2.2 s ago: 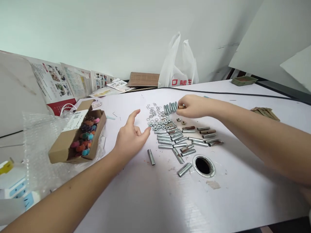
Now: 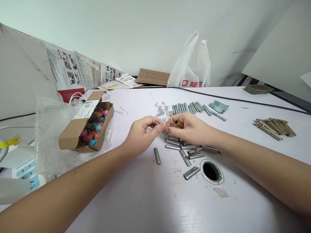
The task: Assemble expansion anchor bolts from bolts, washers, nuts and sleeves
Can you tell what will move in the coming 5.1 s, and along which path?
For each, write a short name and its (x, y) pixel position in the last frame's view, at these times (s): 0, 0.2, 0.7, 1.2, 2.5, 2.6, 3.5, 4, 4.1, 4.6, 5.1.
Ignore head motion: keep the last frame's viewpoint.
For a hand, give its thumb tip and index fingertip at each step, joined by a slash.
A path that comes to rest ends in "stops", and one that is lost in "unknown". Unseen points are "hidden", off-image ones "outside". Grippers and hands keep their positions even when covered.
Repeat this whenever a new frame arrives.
brass-coloured sleeve: (178, 123) (175, 119) (166, 114) (163, 117) (161, 126) (161, 127) (158, 128) stops
anchor bolt: (164, 126) (159, 129) hidden hidden hidden hidden (158, 125) stops
flat metal washer: hidden hidden hidden hidden hidden hidden (171, 117) (161, 116) (157, 125) stops
left hand: (165, 125)/(164, 128) (165, 129)/(162, 130) (164, 130)/(162, 133) (163, 130)/(162, 134) unknown
right hand: (167, 128)/(170, 132) (168, 106)/(170, 120) (151, 114)/(164, 126) (150, 118)/(160, 127) (148, 157)/(141, 153) (153, 160)/(148, 156) (171, 118)/(176, 121) (160, 116)/(165, 121) (155, 122)/(161, 127) (173, 115)/(186, 120) (180, 128)/(182, 129)

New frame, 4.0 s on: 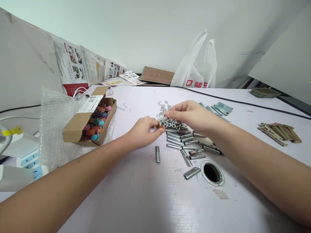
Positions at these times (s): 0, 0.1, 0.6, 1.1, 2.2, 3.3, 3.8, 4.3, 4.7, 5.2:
flat metal washer: (165, 115) (160, 123) (160, 123) (161, 123) (159, 125) (160, 124) (161, 127) stops
hex nut: hidden hidden hidden (182, 125) (160, 121) (196, 94) hidden hidden hidden hidden
right hand: (164, 114)/(168, 120) (159, 120)/(164, 126) (177, 114)/(189, 120) (182, 128)/(184, 129) (164, 125)/(161, 123) (198, 96)/(196, 94) (177, 105)/(179, 106) (162, 104)/(164, 106) (165, 111)/(170, 111) (166, 108)/(174, 109)

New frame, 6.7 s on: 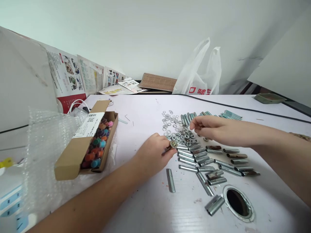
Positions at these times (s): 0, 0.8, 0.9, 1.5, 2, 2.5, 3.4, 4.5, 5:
brass-coloured sleeve: (171, 147) (167, 145) (167, 144) (169, 145) (170, 146) (171, 148) (171, 148) (228, 154) (289, 144)
anchor bolt: (173, 144) hidden hidden hidden (171, 142) (172, 145) (171, 144) (231, 149) (285, 141)
flat metal washer: (173, 144) hidden hidden hidden (171, 143) (172, 145) (171, 144) (233, 146) hidden
hex nut: hidden (168, 141) (167, 140) (171, 144) (171, 141) (172, 143) (171, 142) (235, 143) hidden
left hand: (175, 150)/(166, 156) (175, 150)/(174, 153) (175, 150)/(173, 155) (178, 153)/(173, 155) (177, 154)/(169, 158) (178, 153)/(176, 155) (178, 154)/(176, 155) (184, 156)/(181, 141) (175, 143)/(177, 144)
right hand: (195, 132)/(192, 132) (174, 144)/(164, 143) (175, 144)/(164, 142) (175, 149)/(167, 147) (171, 162)/(171, 135) (183, 147)/(195, 155) (186, 139)/(177, 140) (236, 147)/(226, 143) (279, 151)/(289, 153)

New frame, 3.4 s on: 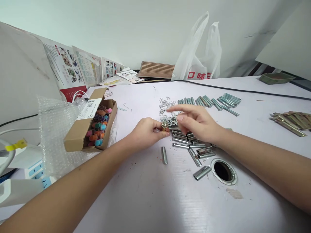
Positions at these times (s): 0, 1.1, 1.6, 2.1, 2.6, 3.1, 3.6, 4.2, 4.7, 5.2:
brass-coloured sleeve: (165, 129) (215, 129) (285, 121) hidden hidden hidden hidden hidden hidden hidden
anchor bolt: (165, 125) (217, 125) (281, 119) hidden hidden hidden hidden hidden hidden hidden
flat metal washer: (165, 126) (220, 121) hidden hidden hidden hidden hidden hidden hidden hidden
hex nut: (165, 124) (221, 118) hidden hidden hidden hidden hidden hidden hidden hidden
anchor bolt: hidden hidden hidden hidden (207, 100) (205, 100) (208, 98) (172, 122) (166, 126) (166, 127)
brass-coloured sleeve: (229, 133) (229, 133) (229, 133) (229, 133) (229, 133) (229, 133) (229, 133) (228, 132) (227, 130) (193, 114)
left hand: (170, 133)/(170, 135) (175, 134)/(173, 121) (167, 124)/(170, 125) (168, 126)/(171, 127) (166, 126)/(169, 127) (163, 123)/(167, 125) (167, 126)/(170, 128) (175, 129)/(174, 134) (169, 130)/(167, 132) (169, 132)/(168, 134)
right hand: (175, 117)/(168, 119) (221, 121)/(214, 119) (274, 129)/(284, 131) (230, 120)/(232, 119) (233, 106)/(242, 107) (205, 100)/(206, 103) (208, 102)/(213, 106) (206, 131)/(217, 137) (229, 134)/(230, 137) (195, 103)/(195, 109)

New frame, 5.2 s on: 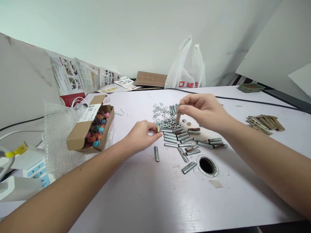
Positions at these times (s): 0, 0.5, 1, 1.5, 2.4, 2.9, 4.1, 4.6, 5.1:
brass-coloured sleeve: (178, 116) (158, 125) (157, 130) (157, 129) (159, 129) (159, 131) hidden (160, 131) (161, 130)
brass-coloured washer: (189, 124) hidden hidden hidden (189, 123) (183, 117) (161, 129) stops
left hand: (161, 134)/(160, 136) (161, 135)/(161, 137) (160, 135)/(157, 137) (161, 131)/(161, 127) (161, 130)/(161, 130) (163, 132)/(162, 132) (161, 133)/(161, 134) stops
right hand: (179, 108)/(179, 112) (161, 124)/(158, 123) (163, 130)/(160, 129) (171, 124)/(171, 125) (189, 124)/(192, 125) (184, 121)/(183, 120) (164, 131)/(163, 130) (162, 128)/(158, 129) (160, 133)/(159, 122)

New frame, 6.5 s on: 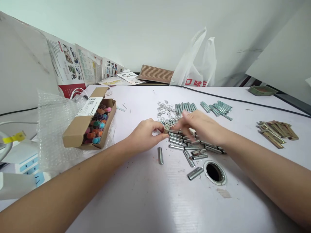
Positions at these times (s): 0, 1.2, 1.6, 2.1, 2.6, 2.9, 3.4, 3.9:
anchor bolt: (167, 128) (167, 127) (185, 117) (250, 110) (271, 121) (283, 127) hidden hidden
brass-coloured sleeve: (166, 131) (165, 131) (185, 122) (251, 113) (273, 124) (285, 130) hidden hidden
brass-coloured washer: (167, 128) (167, 128) (184, 114) hidden hidden hidden hidden hidden
left hand: (168, 135)/(166, 135) (168, 135)/(165, 136) (167, 136)/(165, 132) (167, 134)/(166, 132) (164, 127)/(162, 127) (164, 127)/(162, 128) (160, 120)/(150, 133) (159, 119)/(154, 129)
right hand: (183, 112)/(187, 136) (173, 125)/(170, 125) (182, 113)/(185, 120) (242, 107)/(251, 112) unknown

